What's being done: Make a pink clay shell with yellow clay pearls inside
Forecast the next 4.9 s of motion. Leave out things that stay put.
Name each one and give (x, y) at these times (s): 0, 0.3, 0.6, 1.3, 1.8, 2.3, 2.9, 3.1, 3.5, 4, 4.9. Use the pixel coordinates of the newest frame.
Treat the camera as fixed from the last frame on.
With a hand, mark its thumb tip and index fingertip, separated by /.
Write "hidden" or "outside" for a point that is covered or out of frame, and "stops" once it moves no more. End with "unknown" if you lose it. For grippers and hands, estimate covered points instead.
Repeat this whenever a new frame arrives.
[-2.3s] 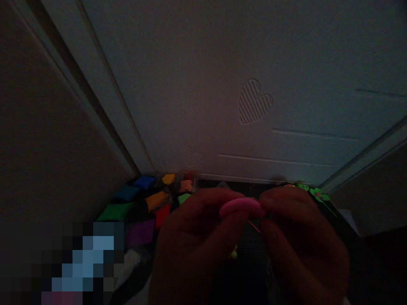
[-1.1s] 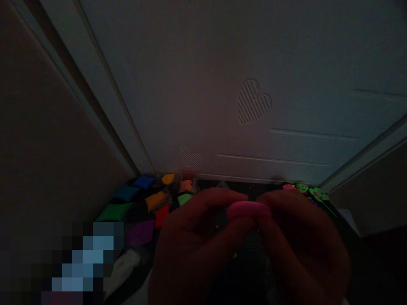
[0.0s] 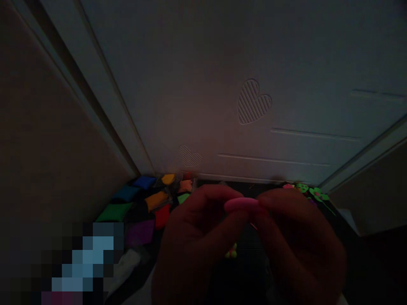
plain pink clay disc: (242, 204) (245, 205) (240, 204) (244, 203) (247, 205) (246, 202) (243, 192) (243, 196) (243, 197) (237, 197) (232, 197)
left hand: (247, 211)/(240, 203) (247, 209)/(247, 203) (245, 211)/(244, 203) (245, 207)/(243, 200) (246, 204)/(247, 200) (242, 192)/(233, 185) (238, 186)/(241, 190) (240, 189)/(244, 192) (243, 188)/(247, 193) (238, 184)/(245, 194) (237, 184)/(243, 196)
right hand: (256, 220)/(259, 204) (255, 218)/(271, 193) (253, 220)/(254, 208) (257, 217)/(269, 199) (258, 212)/(265, 204) (249, 203)/(245, 204) (257, 198)/(250, 196) (252, 198)/(248, 201) (248, 202)/(243, 201) (243, 205)/(239, 207) (236, 210)/(237, 217)

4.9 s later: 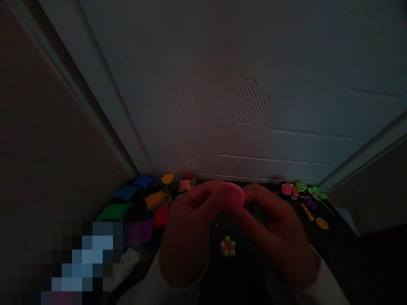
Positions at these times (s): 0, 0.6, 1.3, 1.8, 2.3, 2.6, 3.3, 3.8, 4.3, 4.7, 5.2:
plain pink clay disc: (230, 196) (236, 190) (236, 194) (235, 195) (230, 194) (231, 199) (261, 190) (372, 192) (371, 192) (362, 190) (319, 200)
pink clay base with yellow pearls: (228, 247) (228, 247) (228, 247) (228, 247) (228, 247) (228, 247) (228, 247) (228, 247) (252, 293) (254, 298) (305, 249)
left hand: (235, 183)/(241, 194) (238, 185)/(244, 184) (236, 190)/(242, 190) (236, 184)/(240, 190) (230, 184)/(230, 184) (232, 189)/(224, 176) (235, 188)/(233, 183) (232, 268)/(221, 223) (231, 259)/(226, 223) (236, 257)/(225, 221) (280, 236)/(252, 171)
right hand: (234, 209)/(236, 215) (242, 205)/(242, 210) (245, 202)/(244, 209) (241, 202)/(241, 206) (237, 208)/(244, 176) (226, 220)/(233, 178) (256, 210)/(262, 175) (352, 217)/(383, 174) (352, 216)/(381, 173) (345, 214)/(374, 171) (317, 227)/(321, 184)

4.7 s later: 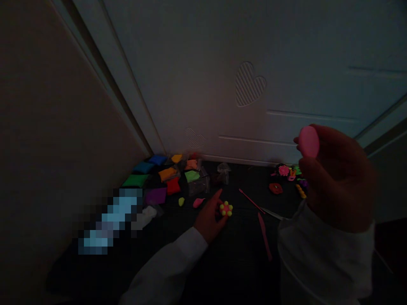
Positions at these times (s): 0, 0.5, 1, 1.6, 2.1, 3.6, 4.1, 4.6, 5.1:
plain pink clay disc: (308, 142) (278, 152) (252, 157) (250, 154) (244, 146) (247, 158) stops
pink clay base with yellow pearls: (226, 208) (249, 164) (235, 156) (238, 159) (244, 158) (246, 172) stops
left hand: (229, 216)/(223, 191) (250, 179)/(233, 133) (238, 172)/(228, 125) (239, 174)/(229, 128) (240, 163)/(229, 138) (237, 180)/(242, 151) (233, 181)/(238, 143) (235, 180)/(244, 149) (240, 188)/(244, 148)
right hand: (297, 161)/(317, 127) (275, 170)/(281, 140) (248, 176)/(252, 142) (245, 175)/(251, 140) (255, 172)/(263, 133) (245, 188)/(247, 152) stops

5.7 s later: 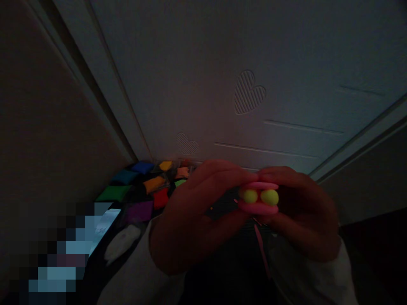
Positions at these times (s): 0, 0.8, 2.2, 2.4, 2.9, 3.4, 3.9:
plain pink clay disc: (261, 186) (250, 170) (248, 173) (248, 173) (253, 168) (257, 173) (261, 181)
pink clay base with yellow pearls: (259, 202) (250, 185) (244, 185) (244, 185) (250, 180) (254, 187) (256, 195)
left hand: (253, 215)/(259, 180) (253, 194)/(246, 159) (255, 193)/(252, 157) (254, 189)/(251, 157) (254, 194)/(250, 150) (240, 199)/(253, 167) (239, 203)/(263, 178)
right hand: (255, 220)/(267, 181) (251, 197)/(272, 162) (247, 197)/(253, 175) (247, 198)/(254, 176) (248, 197)/(255, 165) (252, 202)/(263, 167) (254, 207)/(265, 176)

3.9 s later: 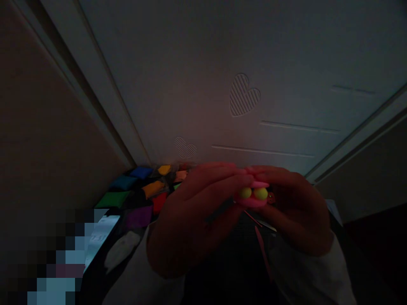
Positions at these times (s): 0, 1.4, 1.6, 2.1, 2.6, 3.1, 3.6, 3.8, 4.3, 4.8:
plain pink clay disc: (256, 184) (201, 184) (198, 185) (212, 190) (243, 191) (266, 204) (257, 203) (253, 203) (248, 198) (244, 180)
pink clay base with yellow pearls: (252, 198) (192, 192) (190, 192) (199, 189) (240, 177) (260, 185) (254, 185) (250, 185) (247, 183) (239, 167)
left hand: (236, 206)/(258, 181) (181, 162)/(204, 150) (180, 161)/(203, 147) (177, 160)/(208, 142) (217, 198)/(211, 157) (236, 198)/(241, 184) (239, 191)/(235, 181) (236, 186)/(230, 179) (230, 183)/(227, 174) (233, 191)/(224, 156)
right hand: (251, 209)/(259, 178) (213, 214)/(201, 174) (210, 214)/(196, 178) (209, 208)/(210, 176) (231, 203)/(245, 166) (250, 203)/(267, 167) (248, 205)/(256, 173) (250, 202)/(256, 172) (246, 203)/(252, 172) (237, 192)/(248, 153)

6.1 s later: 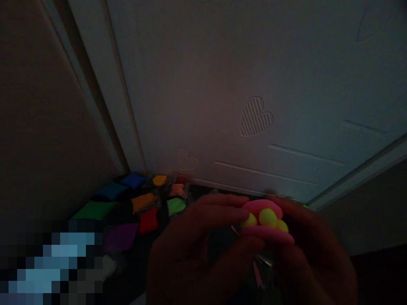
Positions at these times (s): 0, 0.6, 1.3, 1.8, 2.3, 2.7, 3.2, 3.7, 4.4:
plain pink clay disc: (267, 235) (260, 234) (258, 225) (261, 220) (269, 223) (269, 225) (264, 218) (250, 205) (249, 195)
pink clay base with yellow pearls: (264, 214) (256, 216) (258, 206) (261, 202) (264, 204) (265, 206) (259, 195) (267, 215) (255, 214)
left hand: (259, 236)/(254, 222) (267, 229)/(262, 206) (249, 220)/(249, 196) (245, 215)/(246, 186) (257, 224)/(246, 189) (259, 222)/(250, 191) (254, 218)/(246, 192) (239, 192)/(247, 185) (254, 213)/(256, 189)
right hand: (284, 244)/(276, 205) (269, 239)/(274, 201) (278, 248)/(283, 197) (270, 229)/(271, 200) (277, 225)/(292, 208) (277, 226)/(292, 211) (289, 226)/(295, 202) (268, 226)/(265, 194) (264, 222)/(268, 193)

